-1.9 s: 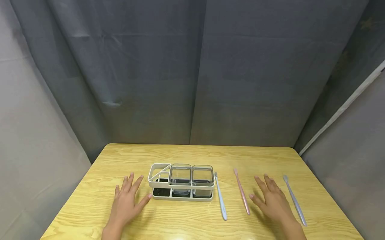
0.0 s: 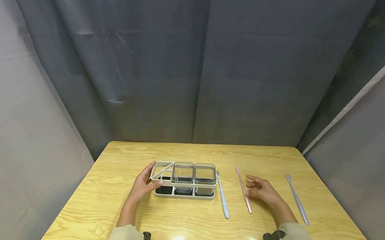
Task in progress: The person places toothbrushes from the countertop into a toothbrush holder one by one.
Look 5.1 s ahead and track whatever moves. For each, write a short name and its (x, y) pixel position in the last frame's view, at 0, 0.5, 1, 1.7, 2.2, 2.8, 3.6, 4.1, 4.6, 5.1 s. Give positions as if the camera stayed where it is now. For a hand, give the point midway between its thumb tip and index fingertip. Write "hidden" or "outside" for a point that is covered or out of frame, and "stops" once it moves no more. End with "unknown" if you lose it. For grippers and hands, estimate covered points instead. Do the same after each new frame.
pink toothbrush: (244, 190) (244, 190) (244, 190) (243, 192) (240, 187) (238, 180) (227, 167) (217, 163) (207, 160) (198, 159)
right hand: (250, 182) (247, 182) (245, 184) (246, 186) (244, 180) (242, 176) (231, 168) (222, 161) (211, 160) (202, 159)

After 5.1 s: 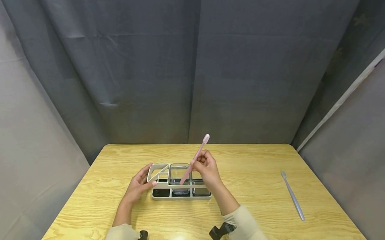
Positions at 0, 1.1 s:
pink toothbrush: (194, 159) (174, 163)
right hand: (199, 159) (180, 161)

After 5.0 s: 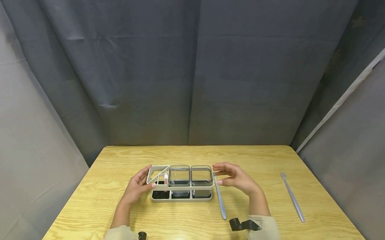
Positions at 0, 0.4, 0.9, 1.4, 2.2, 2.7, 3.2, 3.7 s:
right hand: (221, 173) (227, 175) (227, 180) (224, 186) (220, 187) (223, 186) (226, 186) (227, 183)

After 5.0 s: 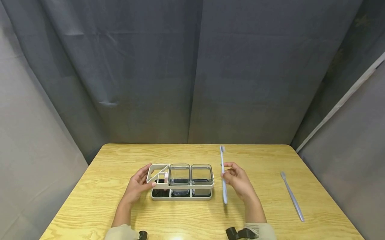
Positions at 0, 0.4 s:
light blue toothbrush: (224, 175) (218, 168)

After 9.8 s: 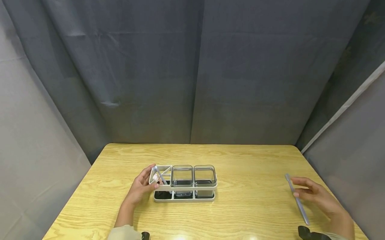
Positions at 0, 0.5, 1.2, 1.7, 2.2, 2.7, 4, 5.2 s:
lavender toothbrush: (297, 199) (297, 199) (297, 199) (299, 200) (295, 199) (290, 197) (266, 179) (235, 167)
right hand: (296, 183) (299, 187) (297, 191) (298, 193) (294, 192) (290, 188) (268, 170) (237, 159)

